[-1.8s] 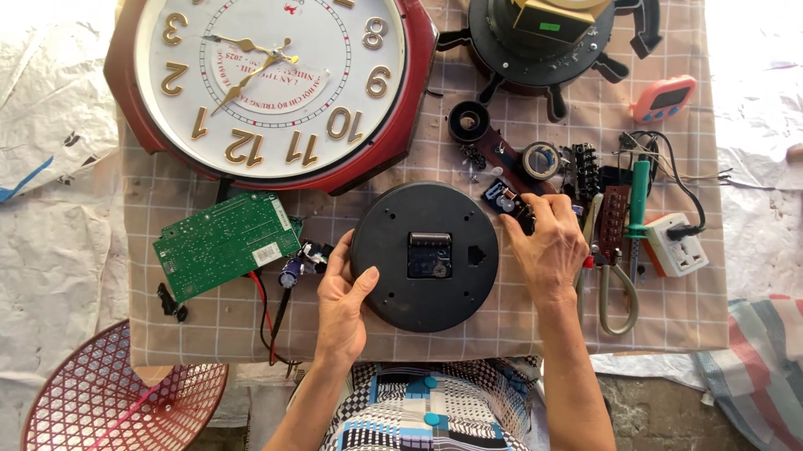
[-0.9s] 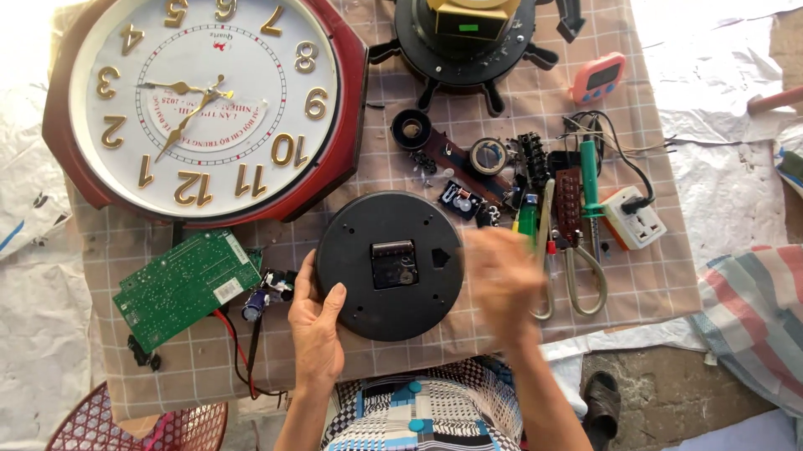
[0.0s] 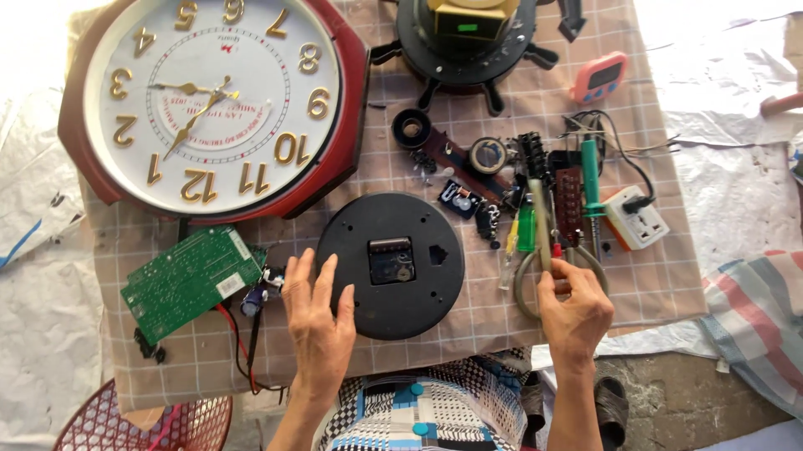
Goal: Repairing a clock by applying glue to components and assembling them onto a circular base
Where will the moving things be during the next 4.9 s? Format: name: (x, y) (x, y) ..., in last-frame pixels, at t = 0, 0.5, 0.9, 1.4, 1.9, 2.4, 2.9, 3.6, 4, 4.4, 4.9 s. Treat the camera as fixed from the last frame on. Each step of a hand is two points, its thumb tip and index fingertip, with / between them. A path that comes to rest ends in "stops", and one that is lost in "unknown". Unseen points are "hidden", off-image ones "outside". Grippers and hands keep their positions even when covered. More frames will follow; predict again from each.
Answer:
translucent glue stick: (543, 236) (475, 338) (471, 342) (457, 334) (460, 373) (527, 349) (519, 374) (282, 269) (281, 271) (276, 298) (297, 307)
green lighter: (526, 225) (526, 225) (526, 225) (526, 225) (526, 225) (526, 225) (526, 225) (526, 217) (517, 217) (546, 232) (464, 291)
left hand: (348, 287)/(334, 259) (413, 288)/(419, 281) (389, 294)/(395, 302) (418, 310)/(416, 328) (405, 289)/(402, 310) (386, 248)/(386, 237) (465, 320)/(481, 297) (344, 274)/(348, 270) (337, 277)/(337, 270) (333, 283)/(331, 287) (351, 288)/(347, 301)
right hand: (549, 276)/(552, 262) (504, 365)/(492, 358) (472, 361)/(459, 310) (477, 326)/(459, 330) (443, 349)/(437, 338) (496, 317)/(494, 307) (473, 323)/(480, 324) (524, 230)/(535, 210) (512, 226)/(530, 220) (533, 242)/(545, 226) (470, 294)/(450, 268)

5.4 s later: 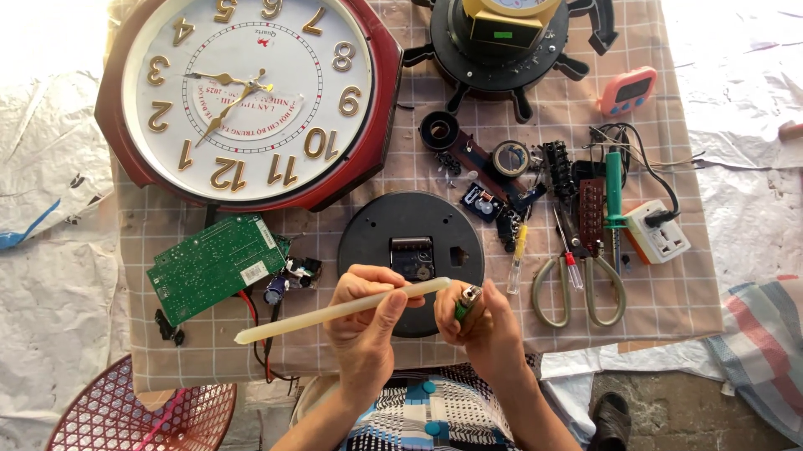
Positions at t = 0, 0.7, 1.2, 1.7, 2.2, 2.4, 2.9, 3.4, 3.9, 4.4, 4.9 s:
translucent glue stick: (343, 309) (351, 313) (352, 314) (349, 313) (350, 312) (340, 309) (304, 288) (304, 286) (307, 284) (310, 283) (306, 290)
green lighter: (465, 306) (456, 304) (456, 305) (452, 306) (451, 305) (460, 301) (537, 237) stops
left hand: (399, 292)/(392, 299) (408, 297)/(399, 299) (410, 299)/(400, 301) (407, 299)/(398, 302) (408, 297)/(398, 300) (396, 292)/(386, 296) (354, 258)/(343, 274) (348, 253)/(339, 266) (348, 251)/(341, 267) (352, 252)/(346, 270) (346, 261)/(341, 276)
right hand: (484, 281)/(451, 325) (465, 283)/(440, 308) (463, 281)/(446, 314) (460, 283)/(444, 316) (457, 283)/(442, 314) (470, 276)/(447, 294) (471, 240)/(471, 227) (402, 246)/(407, 238) (407, 243)/(415, 236) (411, 250)/(411, 239) (416, 234)/(413, 222)

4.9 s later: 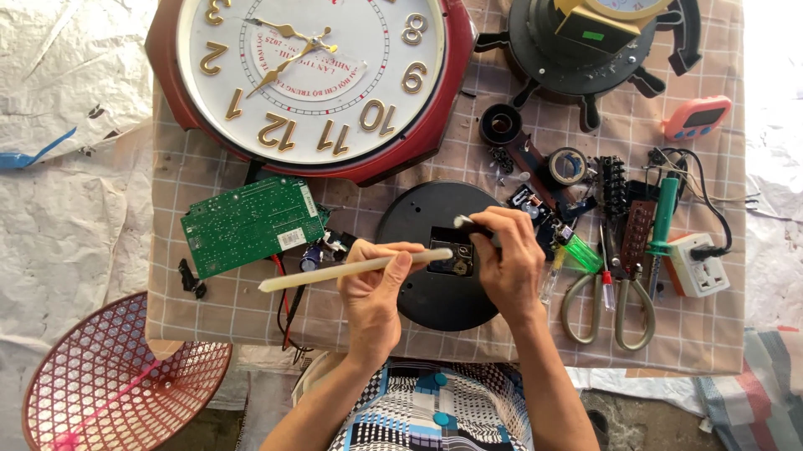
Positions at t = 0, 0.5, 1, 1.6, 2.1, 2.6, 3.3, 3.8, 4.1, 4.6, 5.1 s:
translucent glue stick: (355, 268) (348, 264) (343, 265) (357, 267) (385, 247) (507, 131) (535, 144) stops
AA battery: (473, 225) (462, 253) (480, 256) (473, 262) (493, 269) (561, 268) (455, 237) (440, 235) (441, 232) (444, 234) (452, 235)
left hand: (404, 245)/(396, 260) (396, 239)/(386, 266) (393, 239)/(382, 263) (411, 247)/(397, 269) (442, 237)/(428, 261) (549, 169)/(523, 173) (402, 239)/(400, 217) (397, 244)/(400, 218) (402, 245)/(426, 226) (402, 247)/(435, 229) (410, 250)/(397, 211)
right hand: (475, 230)/(474, 218) (456, 257)/(461, 244) (480, 257)/(479, 245) (473, 263)/(470, 250) (494, 272)/(495, 265) (553, 269)/(566, 259) (459, 244)/(460, 232) (443, 241)/(445, 232) (448, 238)/(446, 233) (450, 234)/(448, 229) (495, 253)/(531, 214)

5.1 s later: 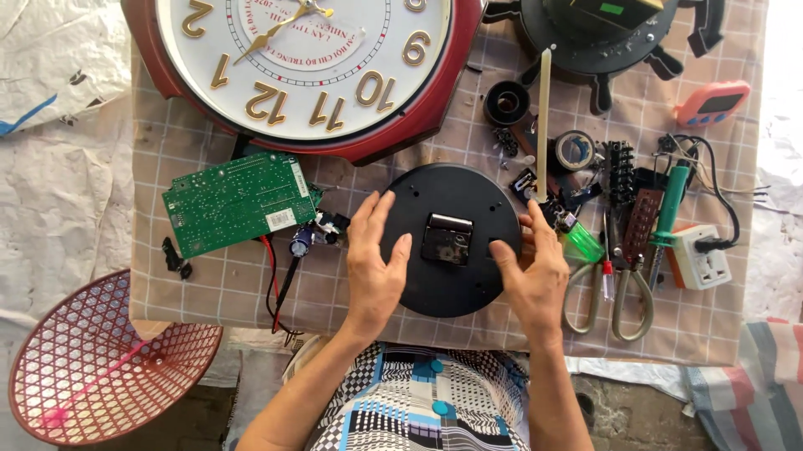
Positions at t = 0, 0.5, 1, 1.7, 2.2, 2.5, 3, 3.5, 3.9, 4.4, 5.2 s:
round black clock base: (448, 239) (450, 259) (452, 264) (454, 265) (459, 258) (458, 258) (454, 256) (455, 258) (454, 258) (454, 258) (448, 261)
AA battery: (450, 222) (454, 250) (458, 259) (458, 258) (469, 246) (472, 244) (466, 240) (468, 243) (470, 246) (469, 245) (459, 247)
left hand: (405, 236)/(392, 195) (441, 251)/(394, 195) (445, 258)/(400, 199) (445, 259)/(399, 200) (415, 251)/(402, 197) (419, 275)/(413, 248) (437, 290)/(437, 259) (441, 296)/(444, 265) (439, 296)/(441, 271) (437, 296)/(439, 267) (411, 309)/(412, 277)
right hand: (494, 241)/(534, 201) (465, 274)/(524, 210) (465, 278)/(524, 210) (471, 255)/(520, 213) (537, 234)/(534, 214) (541, 231)/(535, 214) (465, 280)/(477, 241) (464, 286)/(471, 247) (479, 250)/(482, 241) (475, 245)/(481, 251) (552, 286)/(569, 236)

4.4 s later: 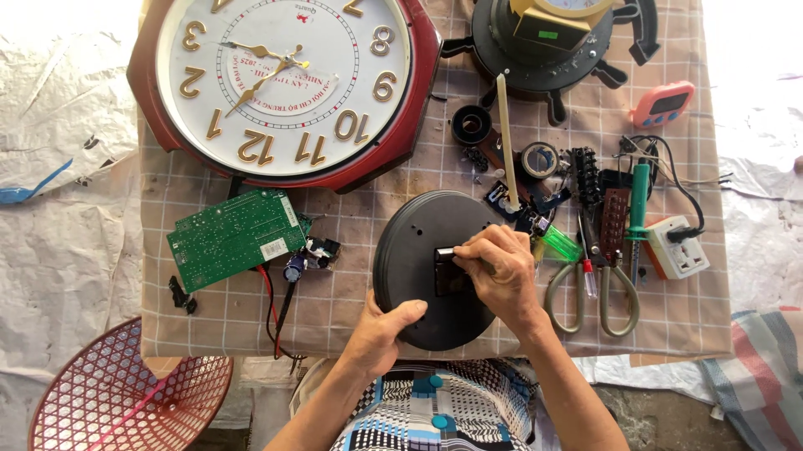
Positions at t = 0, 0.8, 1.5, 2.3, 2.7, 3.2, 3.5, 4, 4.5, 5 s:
round black clock base: (443, 269) (436, 276) (460, 282) (439, 298) (450, 300) (446, 298) (449, 288) (446, 279) (439, 280) (437, 278)
AA battery: (448, 253) (441, 256) (460, 255) (443, 292) (440, 295) (444, 296) (448, 282) (452, 261) (442, 262) (441, 262)
left hand: (425, 304)/(425, 277) (401, 319)/(402, 290) (385, 301)/(398, 270) (396, 329)/(386, 299) (406, 301)/(379, 256) (428, 298)/(376, 253) (434, 284)/(385, 231) (402, 293)/(404, 259) (408, 300)/(409, 270) (408, 301)/(411, 272)
right hand: (454, 253)/(460, 258) (525, 282)/(540, 235) (519, 318)/(506, 294) (490, 331)/(504, 293) (491, 338)/(525, 309) (492, 305)/(514, 288) (473, 284)/(515, 254) (498, 258)/(512, 235) (450, 265)/(451, 260) (444, 263)/(446, 261)

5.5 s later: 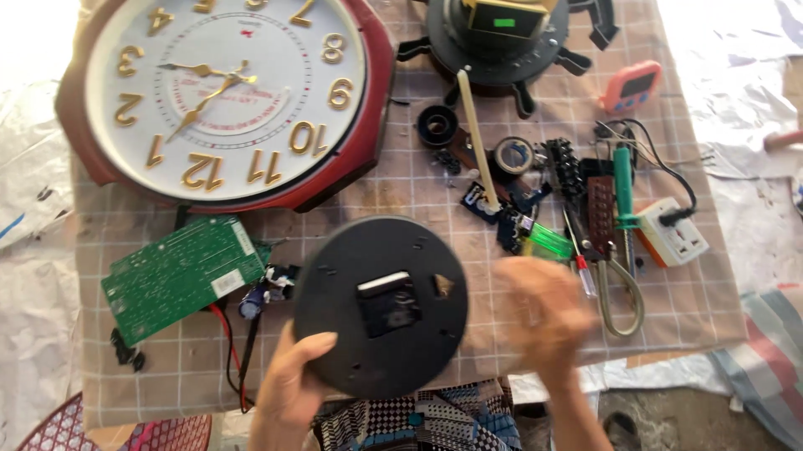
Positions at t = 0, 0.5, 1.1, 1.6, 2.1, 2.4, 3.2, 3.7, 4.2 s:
round black clock base: (381, 306) (364, 301) (383, 298) (397, 293) (401, 284) (399, 283) (396, 284) (407, 281) (404, 287)
AA battery: (384, 283) (366, 278) (387, 274) (400, 268) (404, 262) (403, 262) (400, 262) (416, 268) (402, 276)
small red and clear screwdriver: (581, 262) (581, 262) (589, 261) (505, 273) (481, 278) (431, 268) (477, 251) stops
left hand: (333, 338)/(323, 305) (317, 335)/(302, 298) (339, 330)/(329, 293) (353, 316)/(342, 279) (358, 300)/(352, 271) (363, 298)/(351, 274) (359, 300)/(350, 273) (365, 311)/(362, 273) (391, 278)/(332, 227)
right hand: (515, 285)/(505, 269) (627, 302)/(628, 298) (591, 277)/(596, 268) (515, 289)/(513, 278) (474, 289)/(476, 286) (435, 260)/(428, 259) (483, 236)/(492, 253) (458, 268)/(482, 203) (414, 285)/(444, 198)

